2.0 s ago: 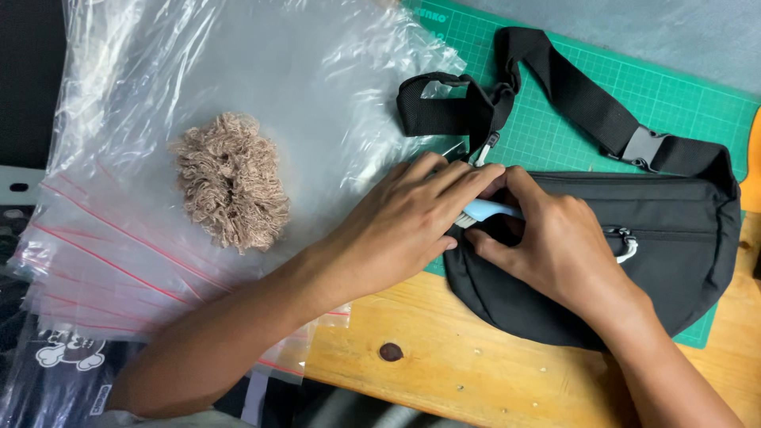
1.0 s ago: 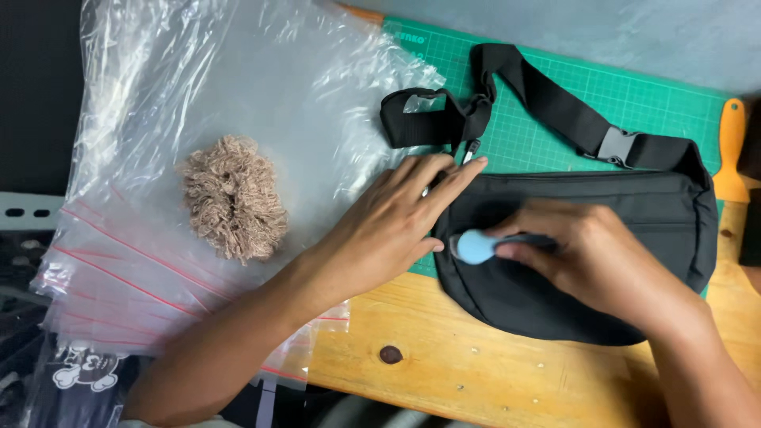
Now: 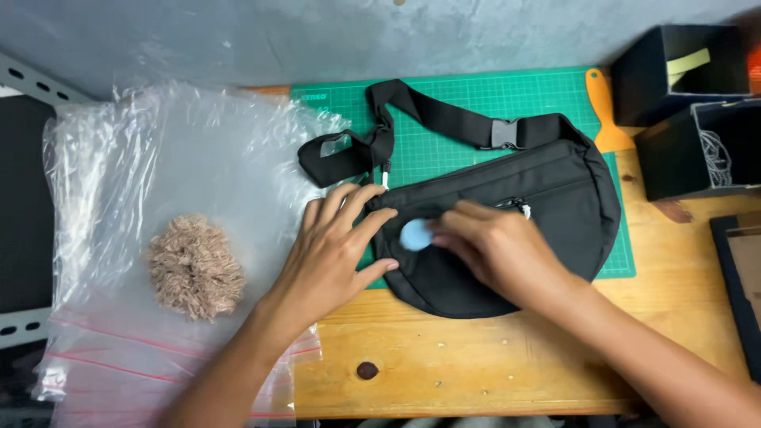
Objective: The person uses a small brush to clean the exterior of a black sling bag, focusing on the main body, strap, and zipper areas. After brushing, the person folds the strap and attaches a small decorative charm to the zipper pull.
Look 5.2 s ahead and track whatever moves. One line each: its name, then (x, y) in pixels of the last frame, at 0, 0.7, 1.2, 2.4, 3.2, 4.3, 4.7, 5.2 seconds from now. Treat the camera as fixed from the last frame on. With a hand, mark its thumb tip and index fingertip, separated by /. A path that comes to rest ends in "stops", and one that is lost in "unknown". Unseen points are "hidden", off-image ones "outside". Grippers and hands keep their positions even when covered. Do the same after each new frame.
small light blue brush: (428, 233) (555, 171) (635, 219) (398, 218) (413, 191) stops
left hand: (395, 263)/(392, 213) (414, 277)/(416, 241) (415, 287)/(415, 240) (364, 232)/(376, 166) (375, 209)/(377, 213) stops
right hand: (450, 234)/(444, 230) (564, 182)/(562, 177) (638, 235)/(635, 231) (410, 232)/(406, 230) (400, 219)/(406, 223) stops

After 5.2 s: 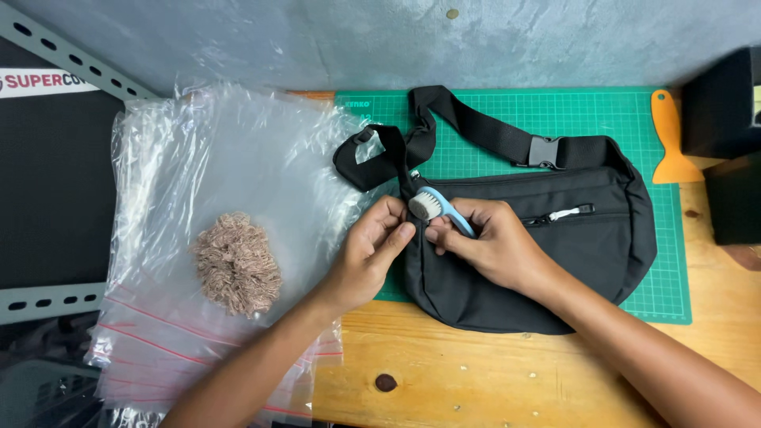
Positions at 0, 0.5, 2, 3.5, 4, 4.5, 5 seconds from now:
black sling bag: (531, 247) (531, 247) (525, 245) (520, 246) (513, 249) stops
small light blue brush: (444, 208) (455, 197) (450, 280) (434, 207) (419, 254) (483, 261) (569, 207)
left hand: (410, 221)/(413, 224) (410, 221)/(416, 221) (399, 222)/(392, 208) (426, 276)/(408, 192) (431, 282)/(396, 163) (437, 298)/(411, 187) (438, 290)/(442, 206)
right hand: (430, 231)/(441, 240) (430, 227)/(434, 222) (451, 279)/(453, 269) (422, 233)/(422, 189) (420, 252)/(412, 246) (493, 271)/(469, 255) (577, 223)/(570, 198)

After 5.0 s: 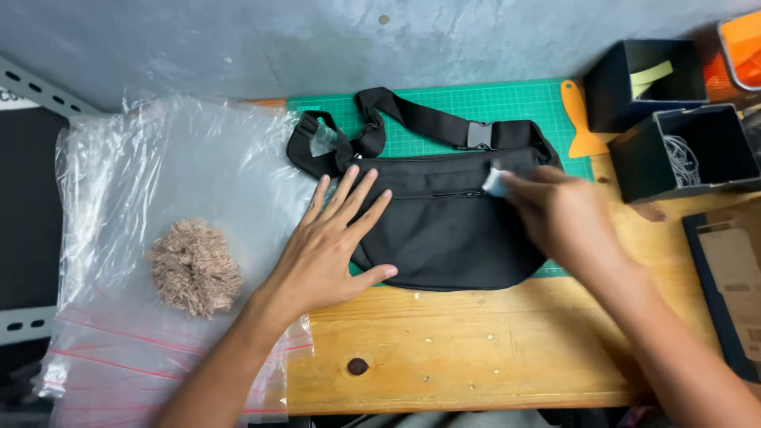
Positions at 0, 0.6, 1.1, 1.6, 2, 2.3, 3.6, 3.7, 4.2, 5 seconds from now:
black sling bag: (452, 220) (452, 220) (452, 220) (446, 211) (448, 209) (435, 208) (439, 206) (442, 207) (442, 212) (435, 212)
small light blue brush: (502, 183) (552, 183) (557, 181) (574, 253) (464, 271) (544, 224) (473, 232) (545, 219) (601, 225) (559, 215)
left hand: (396, 269)/(390, 190) (395, 271)/(397, 201) (396, 268)/(399, 202) (417, 262)/(409, 255) (410, 239)/(405, 243) (403, 233)/(399, 243) (377, 234)/(371, 239) (376, 236)/(366, 242) (370, 248)/(368, 239) (478, 219)/(473, 226)
right hand: (509, 196)/(501, 175) (568, 200)/(548, 178) (570, 193)/(555, 173) (572, 263)/(562, 240) (477, 285)/(468, 271) (562, 248)/(556, 251) (494, 246)/(483, 246) (552, 238)/(541, 236) (596, 231)/(590, 227) (564, 223)/(559, 211)

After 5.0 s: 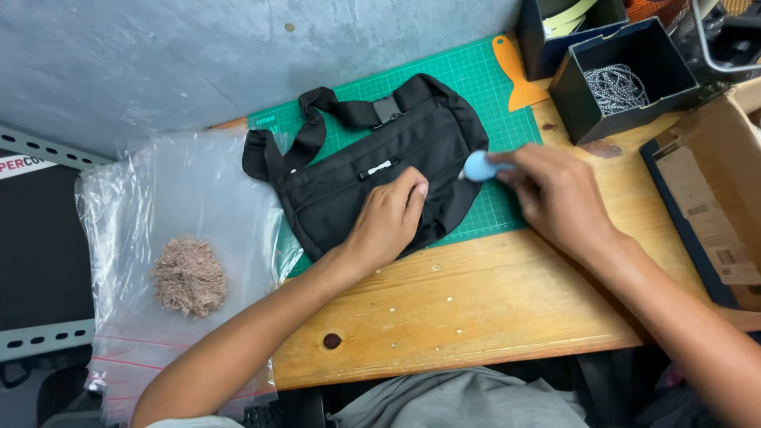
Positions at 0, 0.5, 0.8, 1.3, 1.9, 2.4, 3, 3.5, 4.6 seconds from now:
black sling bag: (380, 188) (379, 186) (382, 191) (376, 196) (372, 199) (372, 199) (372, 199) (371, 185) (395, 205)
small light blue brush: (493, 168) (546, 130) (528, 163) (486, 210) (393, 153) (455, 150) (490, 97) (506, 89) (515, 123)
left hand: (422, 187)/(421, 194) (455, 220)/(457, 196) (429, 260)/(441, 241) (418, 260)/(438, 247) (426, 274)/(446, 242) (435, 290)/(447, 240) (444, 284)/(446, 238) (465, 193)/(459, 181) (310, 185)/(309, 152)
right hand: (501, 174)/(491, 164) (545, 136)/(539, 120) (523, 172)/(518, 158) (494, 201)/(490, 200) (400, 153)/(399, 153) (473, 154)/(462, 147) (496, 96)/(486, 80) (516, 95)/(517, 72) (523, 135)/(517, 100)

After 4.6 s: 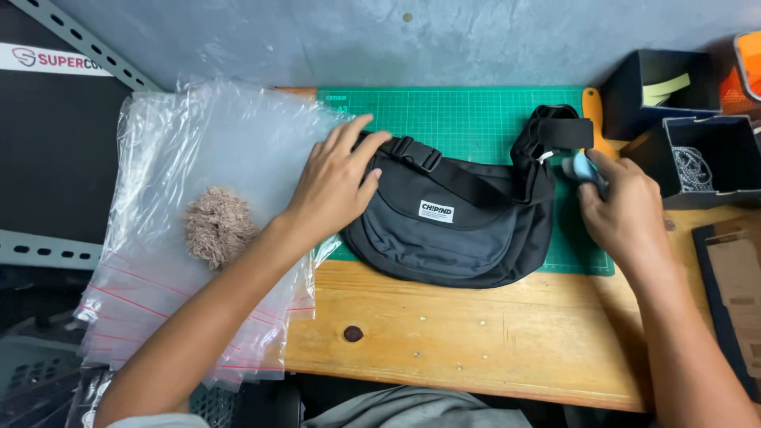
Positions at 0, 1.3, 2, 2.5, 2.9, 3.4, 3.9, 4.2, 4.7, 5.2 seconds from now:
black sling bag: (449, 216) (432, 234) (434, 234) (437, 240) (437, 247) (436, 255) (427, 244) (423, 240) (432, 248) (430, 245)
small light blue brush: (590, 174) (591, 178) (591, 178) (591, 178) (591, 178) (591, 178) (591, 178) (591, 178) (591, 178) (552, 133)
left hand: (375, 172)/(386, 141) (346, 130)/(340, 128) (399, 176)/(391, 170) (403, 178)/(394, 173) (370, 156)/(356, 108) (363, 161)/(368, 132) (322, 141)/(316, 125) (352, 128)/(344, 120) (375, 151)/(356, 145) (363, 151)/(361, 149)
right hand: (588, 186)/(589, 153) (488, 141)/(478, 134) (532, 181)/(530, 178) (489, 145)/(506, 101) (468, 159)/(477, 137) (486, 129)/(476, 122) (549, 106)/(522, 94) (547, 108)/(548, 74) (586, 110)/(585, 88) (559, 156)/(571, 124)

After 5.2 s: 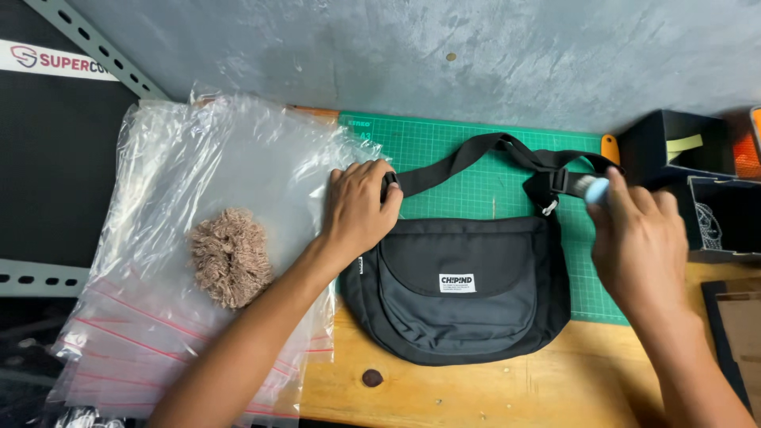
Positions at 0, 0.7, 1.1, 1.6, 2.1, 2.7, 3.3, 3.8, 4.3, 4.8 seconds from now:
small light blue brush: (597, 191) (451, 176) (521, 150) (524, 152) (554, 154) (589, 148) (611, 200) (636, 259) stops
left hand: (392, 186)/(389, 183) (398, 201)/(404, 183) (389, 208)/(415, 187) (380, 205)/(421, 193) (377, 207)/(426, 189) (380, 205)/(419, 180) (388, 190)/(388, 173) (392, 163)/(383, 170) (431, 201)/(393, 164) (387, 202)/(399, 161)
right hand: (590, 208)/(603, 177) (458, 191)/(457, 173) (514, 165)/(521, 148) (525, 166)/(529, 150) (549, 163)/(561, 152) (581, 154)/(599, 144) (542, 194)/(551, 155) (500, 135)/(514, 137) (437, 161)/(431, 151) (473, 171)/(476, 157)

